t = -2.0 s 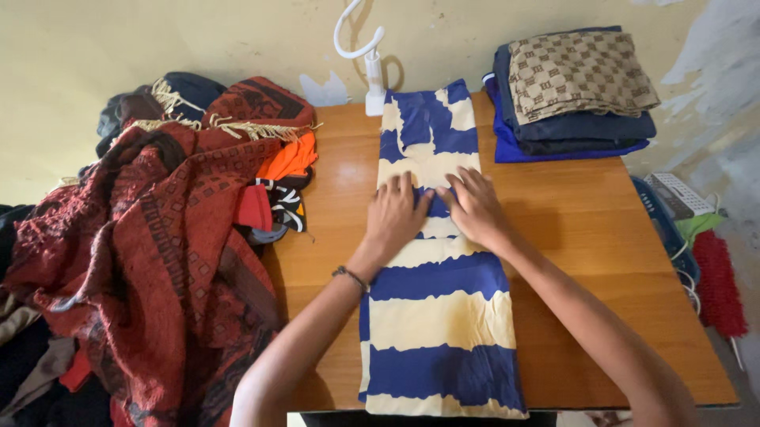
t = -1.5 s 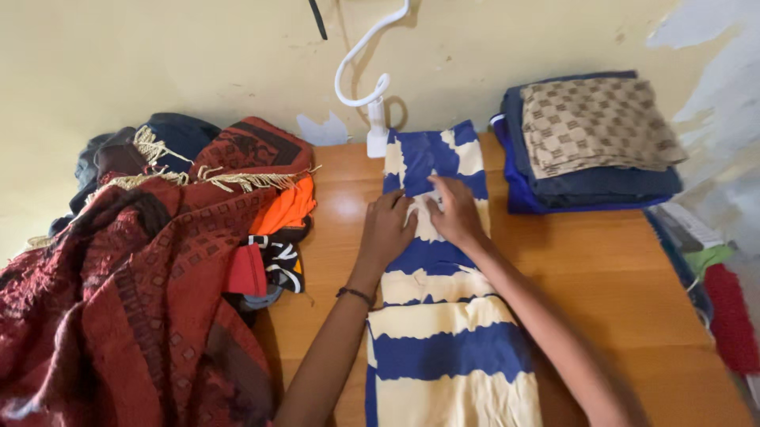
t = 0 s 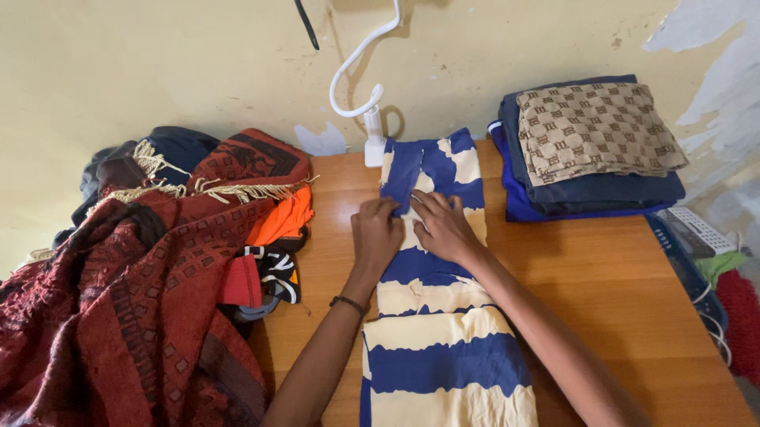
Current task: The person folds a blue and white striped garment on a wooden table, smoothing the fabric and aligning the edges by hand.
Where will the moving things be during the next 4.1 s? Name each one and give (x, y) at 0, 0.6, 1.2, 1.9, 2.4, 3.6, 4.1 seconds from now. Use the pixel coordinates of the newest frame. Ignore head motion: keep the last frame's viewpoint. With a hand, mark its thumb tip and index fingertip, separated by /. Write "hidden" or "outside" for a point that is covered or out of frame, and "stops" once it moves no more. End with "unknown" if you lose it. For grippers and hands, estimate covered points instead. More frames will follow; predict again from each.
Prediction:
right hand: (417, 222)/(412, 197) (414, 222)/(409, 196) (412, 221)/(413, 198) (408, 225)/(406, 204) (410, 222)/(407, 203) (411, 215)/(414, 191) (418, 176)/(419, 164)

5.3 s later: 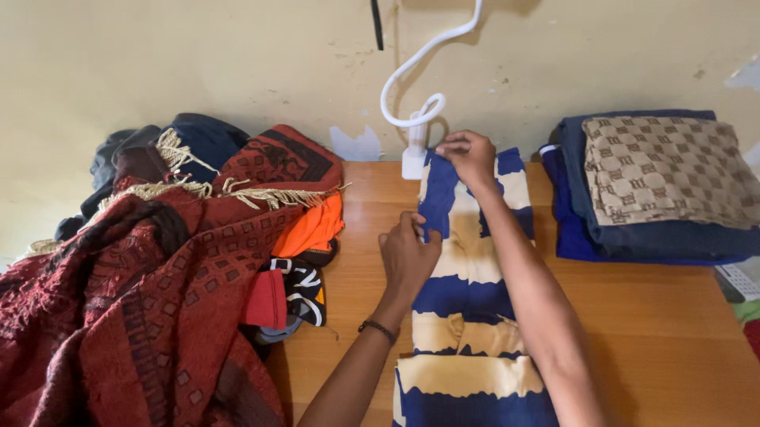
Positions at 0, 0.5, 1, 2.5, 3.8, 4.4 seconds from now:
blue and white striped garment: (468, 334) (470, 336) (466, 335) (464, 344) (485, 364) (482, 368)
left hand: (432, 231)/(422, 223) (439, 234)/(434, 220) (445, 235)/(439, 215) (449, 246)/(444, 240) (435, 317)/(430, 305) (459, 287)/(467, 298)
right hand: (439, 149)/(446, 136) (446, 168)/(452, 146) (452, 155)/(449, 138) (413, 166)/(433, 155) (541, 319)/(535, 308) (516, 310)/(512, 306)

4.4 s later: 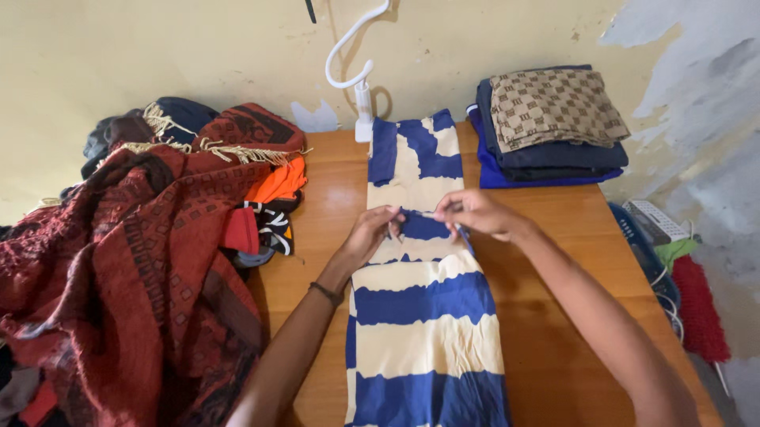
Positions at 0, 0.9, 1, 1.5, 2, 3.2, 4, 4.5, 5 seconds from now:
left hand: (395, 209)/(403, 218) (364, 205)/(390, 202) (371, 212)/(395, 202) (378, 228)/(386, 224) (397, 217)/(406, 198) (386, 215)/(397, 200) (388, 229)/(385, 210) (394, 238)/(380, 226) (402, 219)/(411, 220)
right hand: (439, 219)/(437, 218) (420, 224)/(418, 217) (416, 237)/(414, 230) (400, 234)/(399, 233) (419, 221)/(413, 219) (416, 225)/(409, 220) (416, 229)/(415, 223) (495, 147)/(496, 150) (432, 215)/(423, 207)

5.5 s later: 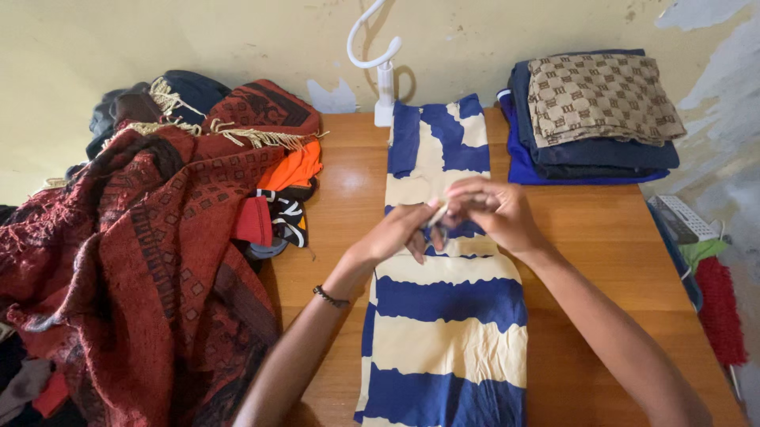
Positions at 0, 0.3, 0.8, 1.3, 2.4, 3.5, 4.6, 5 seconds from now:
left hand: (429, 198)/(441, 225) (406, 195)/(432, 196) (429, 243)/(437, 244) (421, 228)/(423, 229) (416, 220)/(422, 221) (420, 235)/(427, 220) (419, 225)/(407, 208) (419, 223)/(399, 208)
right hand: (458, 210)/(450, 199) (438, 223)/(433, 212) (441, 230)/(438, 220) (458, 230)/(444, 221) (449, 235)/(443, 224) (439, 236)/(436, 230) (430, 226)/(428, 224) (431, 228)/(428, 230)

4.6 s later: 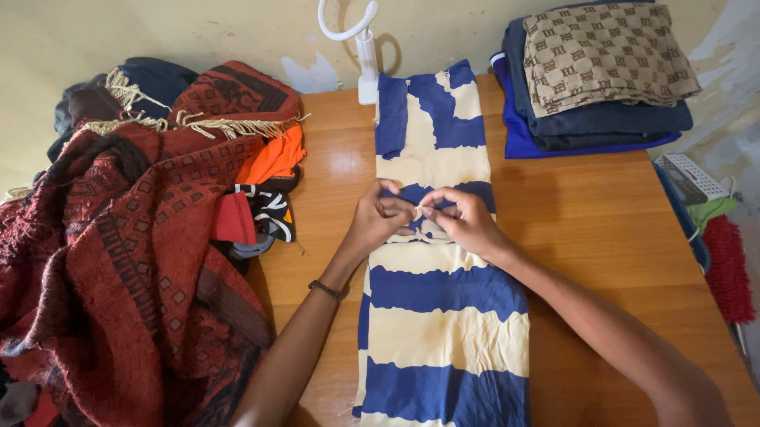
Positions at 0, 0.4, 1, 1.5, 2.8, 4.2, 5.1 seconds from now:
left hand: (412, 212)/(399, 194) (413, 209)/(390, 194) (414, 210)/(391, 197) (419, 218)/(394, 197) (421, 228)/(420, 218) (410, 212)/(411, 202) (423, 207)/(414, 198)
right hand: (424, 213)/(422, 211) (426, 214)/(423, 217) (425, 219)/(421, 217) (430, 222)/(430, 217) (431, 229)/(431, 225) (423, 220)/(428, 215) (463, 174)/(468, 149)

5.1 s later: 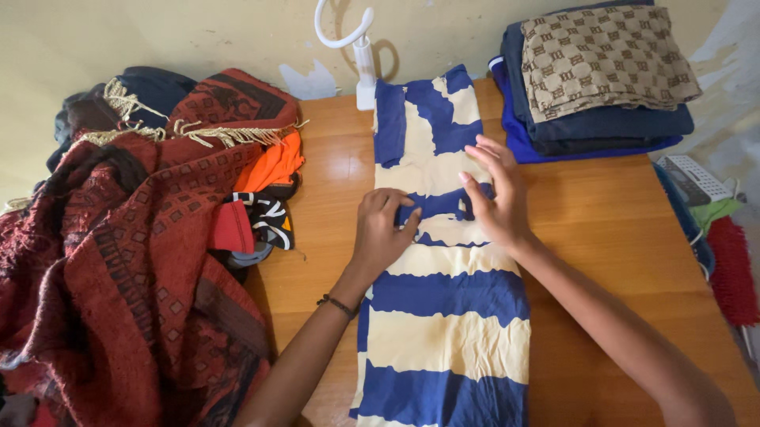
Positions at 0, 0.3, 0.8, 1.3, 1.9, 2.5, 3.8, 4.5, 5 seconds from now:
left hand: (420, 212)/(411, 203) (413, 207)/(403, 202) (365, 274)/(352, 295) (370, 310)/(362, 320) (373, 250)/(374, 254) (366, 255)/(372, 246) (376, 259)/(383, 246) stops
right hand: (461, 179)/(466, 153) (433, 213)/(431, 181) (508, 259)/(527, 250) (489, 288)/(512, 273) (508, 254)/(514, 244) (531, 259)/(502, 234) (517, 248)/(499, 237) (529, 268)/(493, 246) (512, 261)/(505, 248)

